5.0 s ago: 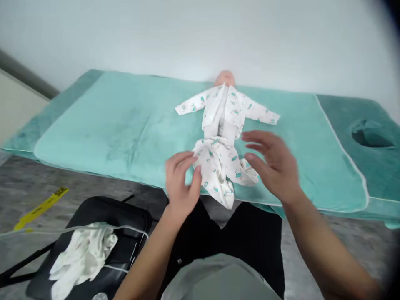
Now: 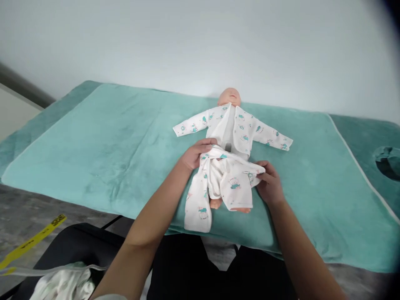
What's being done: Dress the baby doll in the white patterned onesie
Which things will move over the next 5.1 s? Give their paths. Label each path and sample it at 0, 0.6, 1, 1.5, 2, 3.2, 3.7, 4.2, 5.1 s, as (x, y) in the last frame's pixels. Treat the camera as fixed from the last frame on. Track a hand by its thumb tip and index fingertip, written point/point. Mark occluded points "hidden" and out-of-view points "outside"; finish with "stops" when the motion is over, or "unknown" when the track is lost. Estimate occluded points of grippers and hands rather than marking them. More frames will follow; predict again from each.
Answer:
white patterned baby pants: (222, 177) (206, 175) (209, 182) (220, 173) (219, 174) (223, 168) (216, 189) (216, 199) (221, 179)
right hand: (256, 175)/(258, 168) (199, 161)/(206, 165) (200, 165)/(209, 169) (223, 144)/(212, 149) (220, 147)/(213, 154) (225, 155)/(216, 153) (216, 187)/(212, 181) (215, 191)/(221, 187) (231, 145)/(231, 150)

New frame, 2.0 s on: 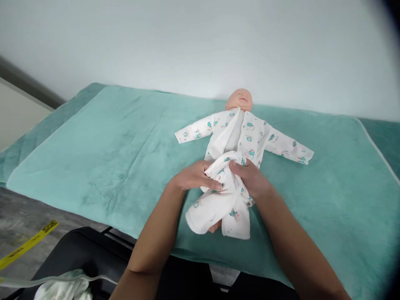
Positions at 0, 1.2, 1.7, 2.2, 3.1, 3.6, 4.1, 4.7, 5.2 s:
white patterned baby pants: (225, 193) (229, 186) (221, 210) (221, 219) (227, 197) (226, 198) (228, 195) (223, 192) (226, 187)
left hand: (220, 184)/(220, 178) (219, 186)/(222, 170) (216, 219)/(209, 194) (212, 227)/(206, 211) (209, 162)/(205, 165) (199, 145)/(197, 151) (208, 172)/(204, 171) (215, 147)/(210, 148) (215, 148)/(217, 149)
right hand: (228, 164)/(218, 168) (233, 176)/(222, 169) (221, 212)/(216, 202) (219, 214)/(226, 209) (240, 161)/(240, 165) (258, 155)/(257, 153) (286, 154)/(287, 150) (245, 181)/(250, 182) (258, 152)/(257, 156)

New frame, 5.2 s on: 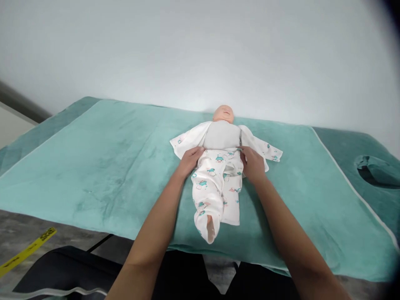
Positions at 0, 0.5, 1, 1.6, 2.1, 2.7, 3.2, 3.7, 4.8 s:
white patterned baby pants: (217, 183) (218, 183) (217, 175) (217, 173) (217, 177) (215, 178) (218, 171) stops
left hand: (206, 151)/(208, 153) (205, 149)/(201, 151) (207, 144)/(207, 147) (206, 152)/(203, 149) (203, 142)/(205, 142) (209, 145)/(202, 148) (212, 127)/(205, 133) (204, 152)/(209, 148) (204, 142)/(206, 138)
right hand: (241, 153)/(240, 157) (237, 150)/(237, 149) (239, 144)/(240, 150) (237, 152)/(243, 155) (240, 148)/(240, 148) (237, 149)/(235, 148) (237, 134)/(238, 138) (239, 139)/(239, 146) unknown

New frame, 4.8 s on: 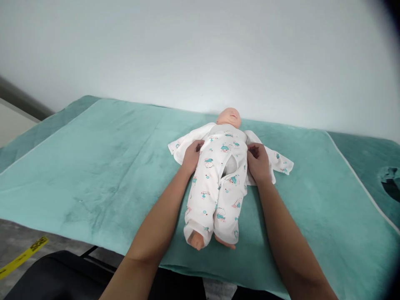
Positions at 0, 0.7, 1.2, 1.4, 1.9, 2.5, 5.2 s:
white patterned baby pants: (219, 180) (219, 178) (219, 177) (220, 184) (222, 190) (222, 190) (223, 194)
left hand: (206, 149)/(208, 144) (206, 136)/(206, 136) (201, 151)/(204, 149) (195, 198)/(196, 200) (192, 248)/(194, 245) (228, 257)/(233, 241) unknown

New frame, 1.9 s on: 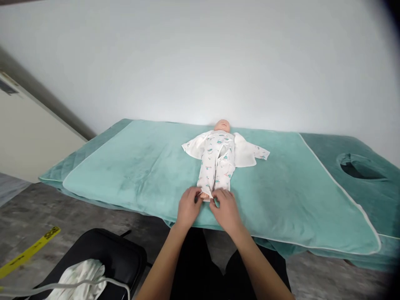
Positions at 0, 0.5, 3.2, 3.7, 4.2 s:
left hand: (199, 195)/(200, 194) (221, 201)/(223, 190) unknown
right hand: (213, 200)/(211, 200) (230, 197)/(227, 195) unknown

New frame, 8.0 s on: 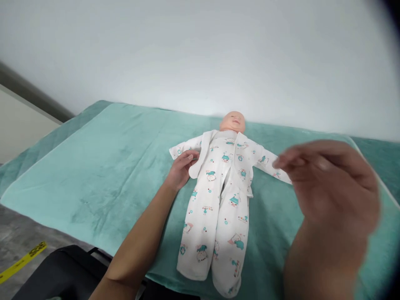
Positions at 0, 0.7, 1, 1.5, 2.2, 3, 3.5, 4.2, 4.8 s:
left hand: (194, 157)/(197, 154) (221, 137)/(223, 137) (215, 136)/(213, 133) (223, 138)/(226, 133) (224, 139)/(231, 135) (228, 131)/(231, 131) (231, 128)/(233, 129) (231, 130)/(232, 131) (233, 130)/(232, 135)
right hand: (295, 146)/(289, 144) (230, 155)/(229, 143) (226, 155)/(226, 142) (226, 155)/(234, 142) (228, 154)/(223, 155) (230, 139)/(234, 145) (238, 127)/(235, 132) (233, 137)/(234, 138) (232, 138)/(229, 138)

